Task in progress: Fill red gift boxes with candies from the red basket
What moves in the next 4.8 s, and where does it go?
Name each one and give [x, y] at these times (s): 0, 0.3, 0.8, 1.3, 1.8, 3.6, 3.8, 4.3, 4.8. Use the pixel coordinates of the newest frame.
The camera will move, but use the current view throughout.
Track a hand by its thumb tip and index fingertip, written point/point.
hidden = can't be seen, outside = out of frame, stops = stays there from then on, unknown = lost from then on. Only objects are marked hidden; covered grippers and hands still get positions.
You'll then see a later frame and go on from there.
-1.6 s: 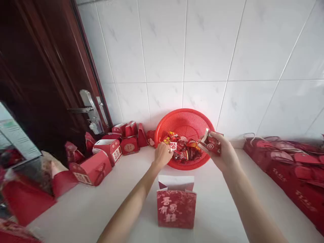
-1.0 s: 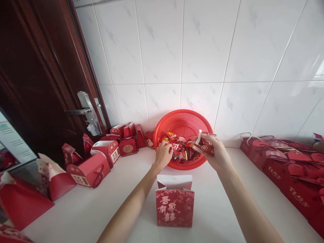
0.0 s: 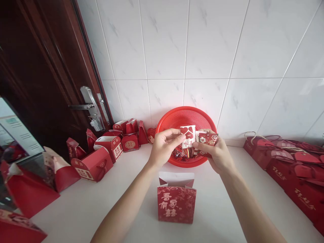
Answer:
bunch of red candy packets: [207, 140] [208, 142] [209, 144] [223, 140] [221, 138] [260, 190] [216, 145] [211, 139] [214, 136]
white candy packet with red patches: [188, 136] [186, 138] [188, 133] [189, 132] [188, 132] [227, 216] [190, 140] [176, 138] hidden
left hand: [188, 135]/[184, 135] [194, 143]/[193, 141] [195, 142]/[186, 131] [191, 138]/[191, 139] [190, 137]/[191, 139] [225, 226]/[216, 162] [198, 151]/[192, 131] [175, 141]/[179, 132] [173, 141]/[179, 141]
right hand: [192, 143]/[199, 134] [191, 146]/[198, 137] [196, 142]/[201, 135] [205, 136]/[213, 131] [200, 137]/[209, 132] [214, 180]/[214, 159] [197, 150]/[199, 138] [198, 141]/[201, 131] [201, 139]/[207, 129]

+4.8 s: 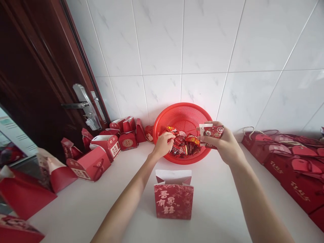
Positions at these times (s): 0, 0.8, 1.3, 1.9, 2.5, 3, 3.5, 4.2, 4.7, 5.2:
bunch of red candy packets: [212, 132] [215, 130] [209, 132] [202, 135] [205, 135] [208, 134] [206, 136] [201, 142] [205, 141] [205, 139]
dark red candy with white label: hidden [182, 136] [180, 130] [183, 135] [186, 135] [190, 133] [188, 134] [190, 133] [193, 135] [193, 138]
left hand: [171, 139]/[177, 138] [183, 135]/[181, 140] [183, 129]/[184, 127] [188, 136]/[190, 129] [189, 139]/[188, 126] [191, 137]/[191, 138] [189, 137]/[188, 141] [187, 134]/[181, 145] [190, 137]/[189, 146] [191, 139]/[191, 146]
right hand: [198, 136]/[205, 126] [202, 133]/[206, 126] [198, 136]/[202, 132] [192, 139]/[193, 132] [193, 138]/[196, 131] [195, 135]/[199, 130] [195, 137]/[195, 132] [189, 144]/[188, 140] [192, 143]/[192, 141] [193, 141]/[193, 140]

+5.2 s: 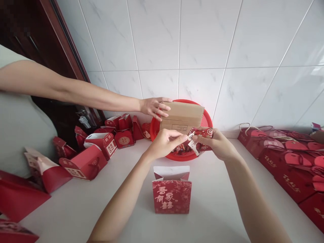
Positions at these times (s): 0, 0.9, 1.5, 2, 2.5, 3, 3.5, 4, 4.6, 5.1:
bunch of red candy packets: [202, 136] [200, 142] [205, 134] [202, 137] [197, 138] [197, 139] [197, 140] [198, 140] [197, 136] [197, 136]
pale candy packet with red edge: [194, 147] [213, 189] stops
left hand: [189, 136]/[189, 142] [177, 149]/[177, 149] [173, 142]/[175, 141] [175, 133]/[177, 136] [174, 142]/[174, 146] [174, 150]/[182, 147] [175, 150]/[181, 140] unknown
right hand: [191, 138]/[191, 136] [189, 149]/[191, 149] [195, 133]/[196, 133] [193, 135]/[195, 135] [189, 136]/[191, 137] [190, 136]/[191, 136] [190, 135]/[191, 136] [189, 136]/[191, 136] [186, 137]/[189, 133] [186, 137]/[188, 132]

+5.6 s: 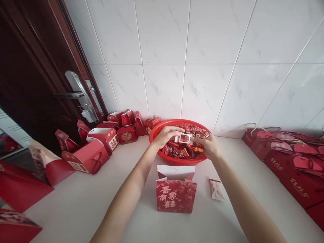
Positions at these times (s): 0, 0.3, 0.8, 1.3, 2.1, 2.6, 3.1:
bunch of red candy packets: [201, 136] [203, 135] [220, 180] [265, 180] [298, 210] hidden hidden
pale candy packet with red edge: [216, 189] [216, 189] [217, 190] [252, 179] hidden hidden hidden
left hand: [183, 135]/[185, 133] [185, 139]/[186, 139] [184, 141]/[184, 141] [185, 141]/[184, 141] [188, 140]/[185, 140] [184, 139]/[184, 139] [178, 134]/[181, 134]
right hand: [190, 139]/[192, 132] [192, 136]/[195, 133] [215, 186]/[221, 183] [250, 183]/[247, 177] [311, 235]/[295, 220] unknown

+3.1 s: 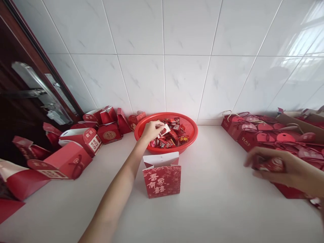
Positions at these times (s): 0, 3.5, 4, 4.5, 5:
bunch of red candy packets: hidden [194, 120] [192, 121] [191, 121] [185, 122]
left hand: [164, 127]/[166, 127] [170, 124]/[170, 126] [165, 124]/[162, 126] [161, 133]/[164, 130] [175, 126]/[172, 121]

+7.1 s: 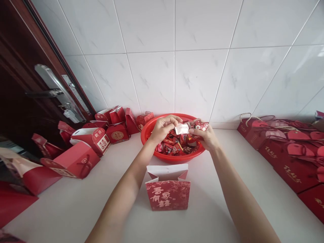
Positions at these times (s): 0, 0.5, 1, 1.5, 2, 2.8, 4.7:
left hand: [177, 125]/[176, 129] [165, 127]/[172, 125] [174, 130]/[173, 134] [180, 126]/[178, 130] [171, 131]/[177, 132] [164, 128]/[157, 130] [174, 134]/[175, 132]
right hand: [188, 130]/[194, 126] [188, 127]/[193, 125] [187, 127]/[192, 127] [185, 128]/[189, 126] [191, 124]/[198, 124] [191, 125]/[197, 125] [189, 124]/[194, 126]

